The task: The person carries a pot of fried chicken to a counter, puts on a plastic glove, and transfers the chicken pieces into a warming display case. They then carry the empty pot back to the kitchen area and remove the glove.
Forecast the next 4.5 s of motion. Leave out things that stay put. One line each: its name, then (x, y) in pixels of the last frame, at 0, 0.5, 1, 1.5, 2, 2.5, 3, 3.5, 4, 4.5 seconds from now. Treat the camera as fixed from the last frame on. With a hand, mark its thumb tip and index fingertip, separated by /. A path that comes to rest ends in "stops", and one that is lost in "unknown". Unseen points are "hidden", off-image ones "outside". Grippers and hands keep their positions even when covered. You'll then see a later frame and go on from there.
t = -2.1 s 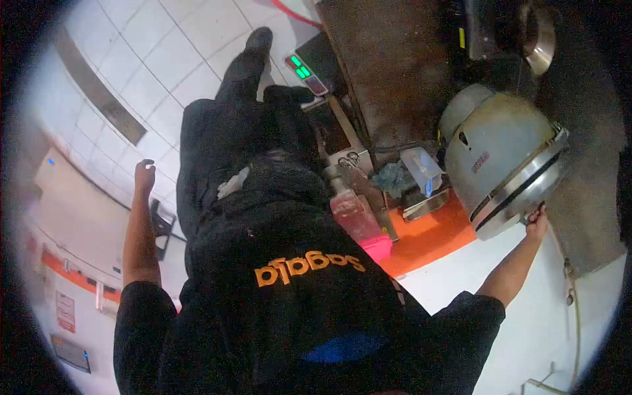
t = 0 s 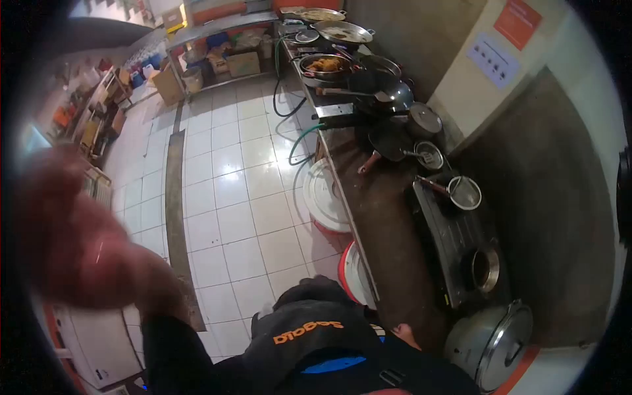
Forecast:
right hand: (396, 320)/(394, 323) (356, 227)/(354, 225) (268, 124)/(269, 128) (276, 89)/(276, 92) (265, 148)/(265, 152) (209, 139)/(208, 142) (210, 130)/(209, 132) (209, 131)/(210, 132) (209, 133)/(207, 137) (209, 134)/(208, 138)

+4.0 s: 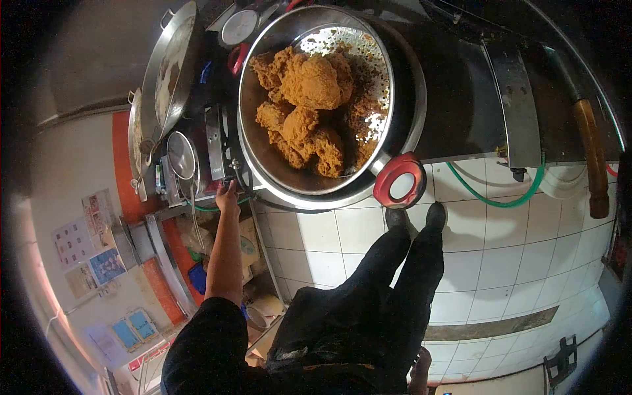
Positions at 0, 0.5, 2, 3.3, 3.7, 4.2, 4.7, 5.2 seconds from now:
steel colander pot with red handles: (316, 101) (316, 101) (316, 101) (316, 101) (316, 101) (316, 101) (316, 101) (302, 103)
left hand: (232, 180)/(229, 182) (233, 180)/(229, 183) (234, 181)/(229, 182) (235, 180)/(227, 183) (234, 180)/(228, 184) (234, 184)/(228, 185) (270, 217)/(274, 211) (268, 200)/(271, 193)
right hand: (419, 349)/(420, 346) (421, 349)/(422, 346) (425, 347)/(425, 344) (425, 345)/(426, 342) (426, 344)/(426, 342) (432, 342)/(433, 339) (462, 265)/(459, 258) (420, 169)/(408, 161)

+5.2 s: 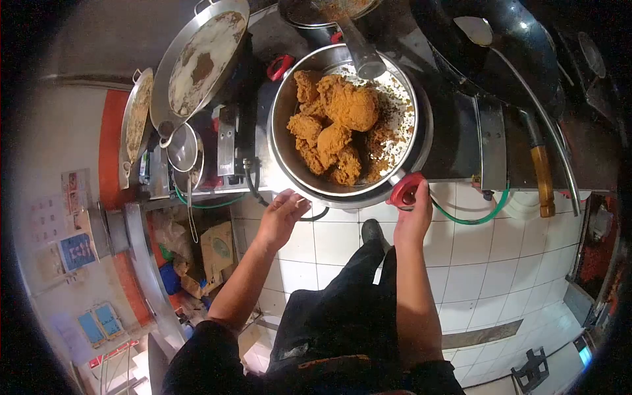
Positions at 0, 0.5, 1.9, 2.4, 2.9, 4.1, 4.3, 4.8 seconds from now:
steel colander pot with red handles: (345, 122) (377, 150) (389, 190) (365, 225) (454, 297) (544, 394) hidden hidden
left hand: (294, 198)/(296, 193) (285, 193)/(293, 189) (292, 210)/(309, 204) (269, 250)/(284, 242) (352, 325)/(369, 313) unknown
right hand: (425, 183)/(415, 178) (463, 211)/(452, 207) (474, 232)/(463, 227) (471, 281)/(455, 293) (515, 345)/(499, 350) unknown

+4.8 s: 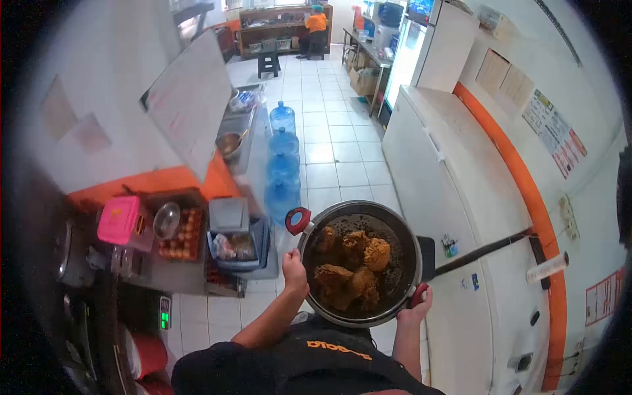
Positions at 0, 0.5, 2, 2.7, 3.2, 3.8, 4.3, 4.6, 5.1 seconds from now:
steel colander pot with red handles: (359, 263) (366, 139) (294, 48) (253, 42) (223, 45) (198, 53) (193, 56) stops
left hand: (293, 249)/(300, 252) (312, 148)/(317, 150) (273, 58)/(277, 60) (239, 51)/(241, 52) (210, 54)/(212, 55) (190, 62)/(191, 62) (190, 61)/(191, 63) (206, 61)/(203, 62) (203, 65)/(203, 66)
right hand: (432, 288)/(423, 286) (420, 152)/(413, 151) (319, 44)/(316, 44) (271, 37)/(269, 38) (238, 37)/(237, 39) (208, 44)/(207, 46) (202, 49)/(202, 52) (209, 49)/(209, 52) (204, 58)/(204, 60)

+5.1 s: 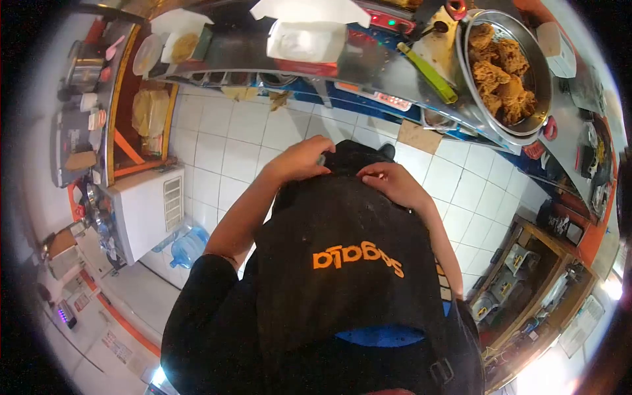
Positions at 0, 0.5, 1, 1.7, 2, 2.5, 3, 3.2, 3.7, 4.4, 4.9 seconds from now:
clear plastic glove: (322, 160) (274, 168) (278, 128) (319, 105) (313, 96) (333, 101) (325, 101) (332, 106) (347, 104) (349, 115) (345, 105)
left hand: (327, 169)/(326, 163) (265, 153)/(267, 149) (249, 143)/(254, 136) (303, 145)/(291, 106) (298, 112)/(290, 106) (316, 120)/(323, 112) (326, 131)/(334, 115) (331, 138)/(337, 119) (339, 120)/(344, 104) (343, 106)/(366, 90) (337, 96)/(362, 76)
right hand: (369, 179)/(364, 176) (326, 167)/(324, 159) (294, 137)/(298, 129) (319, 124)/(332, 114) (346, 115)/(351, 111) (318, 134)/(323, 131) (312, 153)/(314, 147) (316, 149)/(320, 144) (321, 151)/(325, 140) (346, 149)/(356, 141) (340, 154)/(350, 146)

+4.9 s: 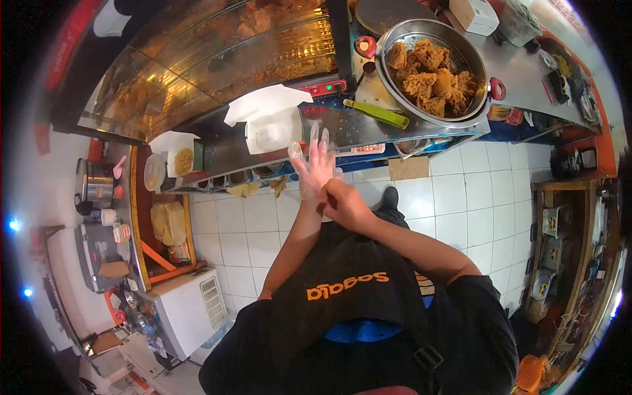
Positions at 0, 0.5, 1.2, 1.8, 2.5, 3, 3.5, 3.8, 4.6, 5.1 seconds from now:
clear plastic glove: (314, 168) (359, 130) (416, 42) (376, 13) (405, 51) outside (386, 17) (387, 55) (417, 124) (417, 130)
fried chicken piece: hidden hidden (429, 56) (390, 20) stops
fried chicken piece: hidden (397, 56) (397, 56) (397, 56) (410, 55) outside (370, 14) stops
left hand: (304, 164)/(321, 139) (374, 104)/(374, 94) (439, 43)/(428, 33) (390, 7)/(379, 9) (422, 67)/(407, 54) outside (401, 9)/(391, 2) (386, 38)/(389, 25) (413, 99)/(413, 103) (411, 104)/(412, 109)
right hand: (325, 208)/(329, 198) (425, 172)/(429, 162) (490, 114)/(488, 113) (494, 118)/(493, 117) (490, 107)/(485, 107) (502, 120)/(500, 118) (500, 124)/(499, 122) (489, 111)/(486, 108) (445, 15)/(442, 13) (411, 18)/(412, 9)

